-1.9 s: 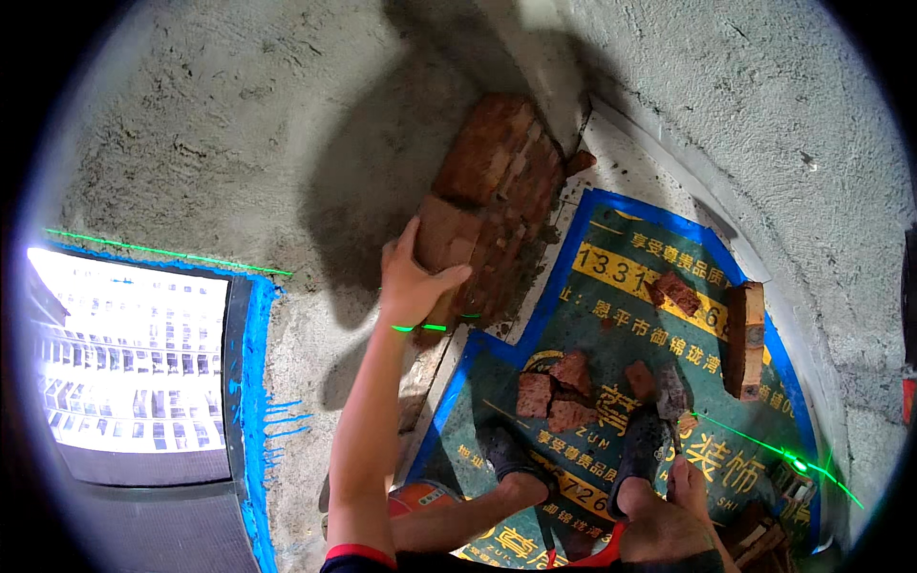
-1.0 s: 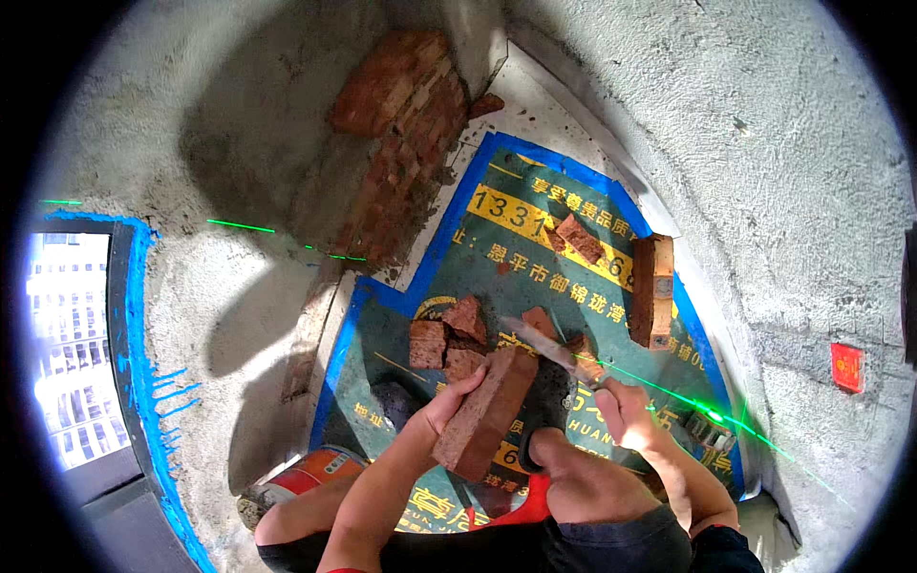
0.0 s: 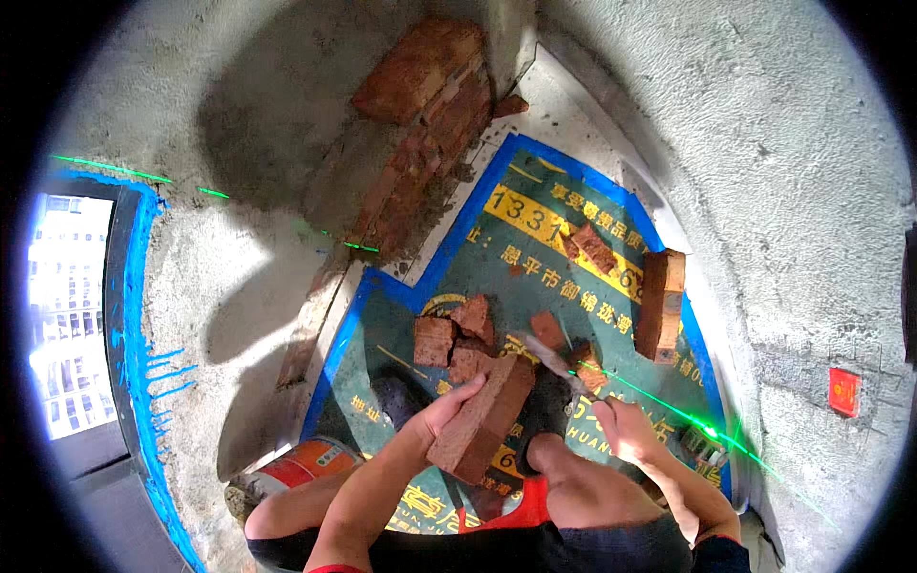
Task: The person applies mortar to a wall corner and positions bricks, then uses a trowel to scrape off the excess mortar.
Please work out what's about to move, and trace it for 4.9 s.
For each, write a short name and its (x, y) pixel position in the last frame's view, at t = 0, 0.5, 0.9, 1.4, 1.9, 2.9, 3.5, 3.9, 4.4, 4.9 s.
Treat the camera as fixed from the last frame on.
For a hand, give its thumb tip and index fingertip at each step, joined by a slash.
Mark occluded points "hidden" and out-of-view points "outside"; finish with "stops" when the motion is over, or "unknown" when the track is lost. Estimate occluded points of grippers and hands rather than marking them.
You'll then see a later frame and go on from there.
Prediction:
red clay brick: (483, 418) (480, 424) (480, 430) (490, 418) (482, 418) (496, 415) (475, 405) (475, 415) (512, 382) (489, 420)
dark-handled steel brick cleaver trowel: (560, 367) (579, 360) (569, 367) (542, 372) (556, 354) (594, 351) (549, 363) (543, 381) (545, 334) (538, 329)
left hand: (478, 376)/(504, 392) (477, 383)/(503, 394) (483, 389)/(504, 398) (511, 395)/(490, 353) (502, 386)/(489, 366) (467, 372)/(500, 366) (500, 385)/(490, 360) (499, 393)/(486, 365) (517, 419)/(482, 343) (513, 408)/(507, 370)
right hand: (598, 409)/(605, 421) (611, 409)/(614, 422) (605, 406)/(608, 421) (584, 405)/(593, 408) (589, 402)/(595, 406) (612, 398)/(608, 419) (591, 402)/(595, 406) (582, 407)/(588, 415) (545, 406)/(546, 397) (550, 399)/(555, 389)

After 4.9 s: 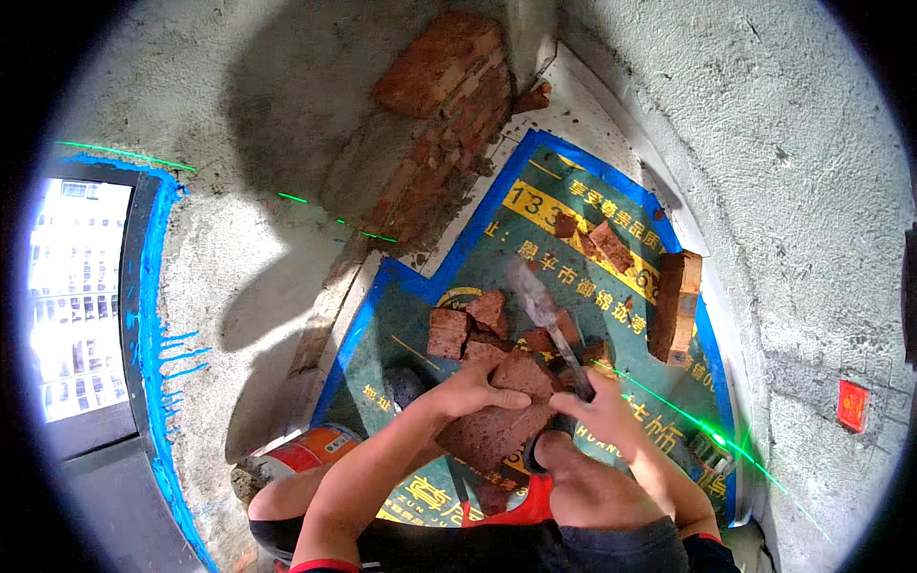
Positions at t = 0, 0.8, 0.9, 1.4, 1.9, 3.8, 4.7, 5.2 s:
red clay brick: (500, 415) (488, 416) (487, 416) (482, 410) (487, 412) (484, 424) (371, 141) (363, 146)
dark-handled steel brick cleaver trowel: (553, 327) (567, 362) (555, 352) (581, 429) (581, 357) (577, 357) (572, 390) (572, 390)
left hand: (524, 404)/(520, 367) (513, 392)/(509, 377) (512, 398)/(508, 375) (507, 390)/(499, 365) (499, 407)/(499, 377) (470, 388)/(506, 391) (406, 154)/(351, 104) (397, 150)/(355, 121)
right hand: (561, 397)/(567, 388) (589, 408)/(598, 411) (595, 407)/(602, 410) (589, 425)/(590, 422) (610, 405)/(613, 414) (604, 399)/(607, 410) (589, 425)/(589, 440) (589, 422)/(588, 442)

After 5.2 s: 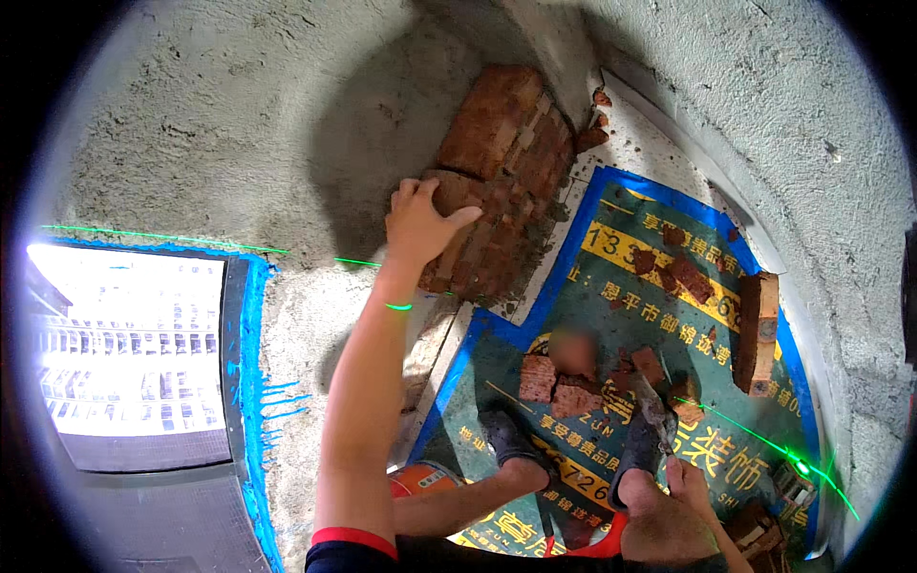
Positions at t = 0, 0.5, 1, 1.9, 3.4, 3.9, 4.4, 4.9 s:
red clay brick: (441, 209) (446, 218) (448, 222) (437, 226) (452, 219) (445, 222) (449, 227) (446, 217)
dark-handled steel brick cleaver trowel: (659, 425) (637, 387) (504, 260) (502, 281) (438, 218) (443, 224) (411, 202) (421, 222)
left hand: (472, 210)/(430, 186) (439, 272)/(408, 226) (448, 269)/(415, 228) (461, 272)/(419, 265) (473, 255)/(435, 228) (435, 258)/(426, 236) (450, 274)/(418, 240) (447, 267)/(417, 235)
right hand: (673, 458)/(672, 477) (658, 436)/(653, 438) (546, 345)/(547, 302) (535, 322)/(531, 345) (476, 265)/(472, 223) (480, 263)/(478, 235) (472, 275)/(467, 243) (470, 279)/(469, 256)

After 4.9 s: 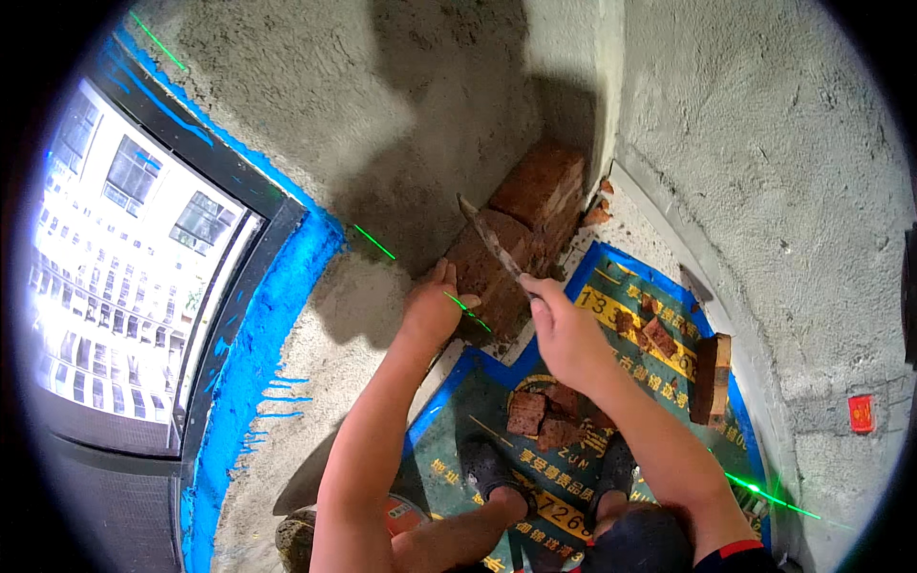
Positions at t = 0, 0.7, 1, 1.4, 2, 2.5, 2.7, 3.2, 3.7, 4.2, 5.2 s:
red clay brick: (483, 255) (486, 254) (485, 256) (482, 256) (479, 262) (472, 272) stops
dark-handled steel brick cleaver trowel: (497, 249) (505, 270) (568, 284) (554, 284) (514, 364) (546, 251) (561, 274) (496, 339) (469, 316) (499, 220) outside
left hand: (475, 299)/(447, 264) (471, 302)/(443, 263) (470, 301)/(441, 264) (467, 302)/(438, 265) (464, 293)/(438, 264) outside outside outside outside (572, 571)/(526, 525) outside
right hand: (534, 305)/(528, 288) (537, 305)/(528, 288) (589, 332)/(588, 316) (574, 324)/(574, 311) (568, 388)/(547, 390) (580, 293)/(590, 266) (584, 358)/(582, 346) (533, 372)/(548, 363) (510, 359)/(526, 349) (555, 288)/(566, 299) (367, 557)/(368, 550)

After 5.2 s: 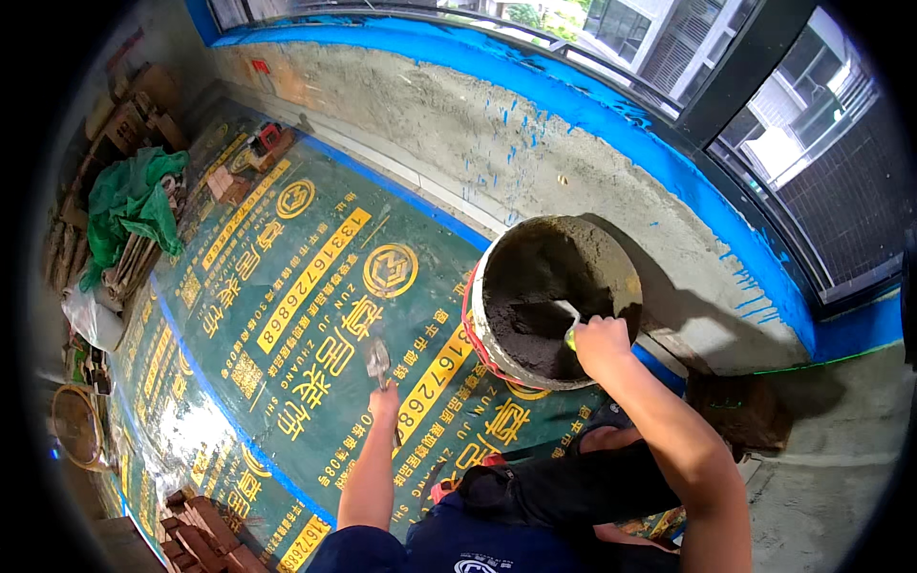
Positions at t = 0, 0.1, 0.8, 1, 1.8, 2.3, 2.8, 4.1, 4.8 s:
dark-handled steel brick cleaver trowel: (380, 368) (393, 379) (371, 375) (368, 375) (396, 358) (717, 334) (739, 438) (672, 389) (709, 412)
green-handled mortar trowel: (567, 315) (574, 304) (599, 315) (591, 320) (643, 325) (763, 455) (804, 446) (571, 304) (607, 317)
left hand: (394, 379)/(392, 392) (402, 391)/(399, 402) (357, 396)/(355, 395) (354, 398)/(351, 397) (394, 378)/(388, 388) (707, 362)/(703, 390) (742, 472)/(722, 481) (720, 420)/(720, 433) (718, 447)/(716, 457)
right hand: (586, 341)/(587, 338) (587, 331)/(588, 330) (623, 343)/(622, 343) (625, 345)/(624, 342) (657, 364)/(658, 346) (754, 477)/(749, 482) (806, 461)/(805, 470) (596, 325)/(595, 321) (649, 345)/(644, 325)

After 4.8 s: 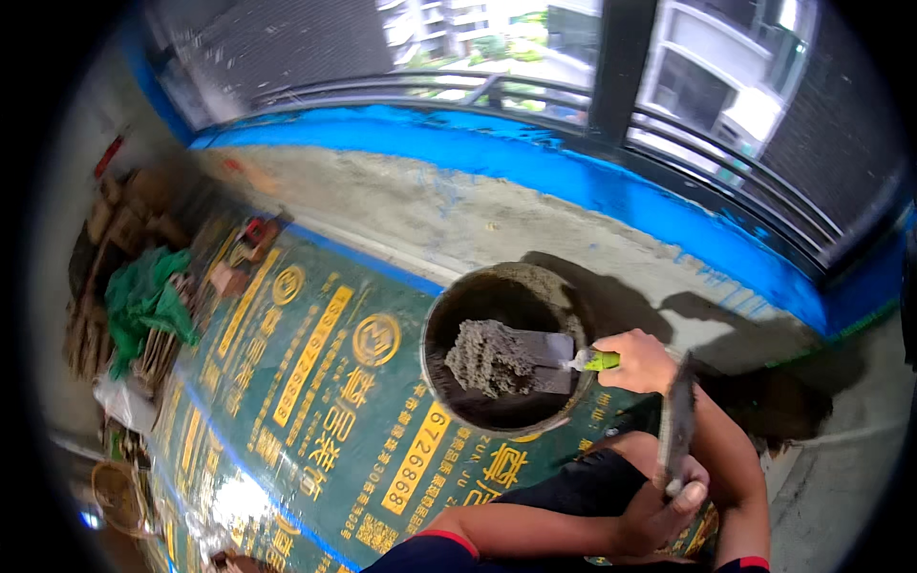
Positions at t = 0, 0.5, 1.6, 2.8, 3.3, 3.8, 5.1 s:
dark-handled steel brick cleaver trowel: (676, 444) (714, 434) (774, 453) (768, 450) (765, 445) (769, 450) (783, 513)
green-handled mortar trowel: (553, 361) (765, 441) (812, 416) (791, 411) (824, 458) (794, 443) (727, 422)
left hand: (691, 482)/(693, 490) (734, 462)/(730, 491) (768, 485)/(754, 506) (765, 476)/(752, 499) (760, 472)/(747, 495) (762, 480)/(749, 501) (757, 557)/outside
right hand: (609, 378)/(602, 357) (769, 481)/(769, 471) (803, 447)/(810, 445) (805, 425)/(792, 441) (798, 472)/(802, 476) (769, 449)/(775, 449) (715, 433)/(726, 423)

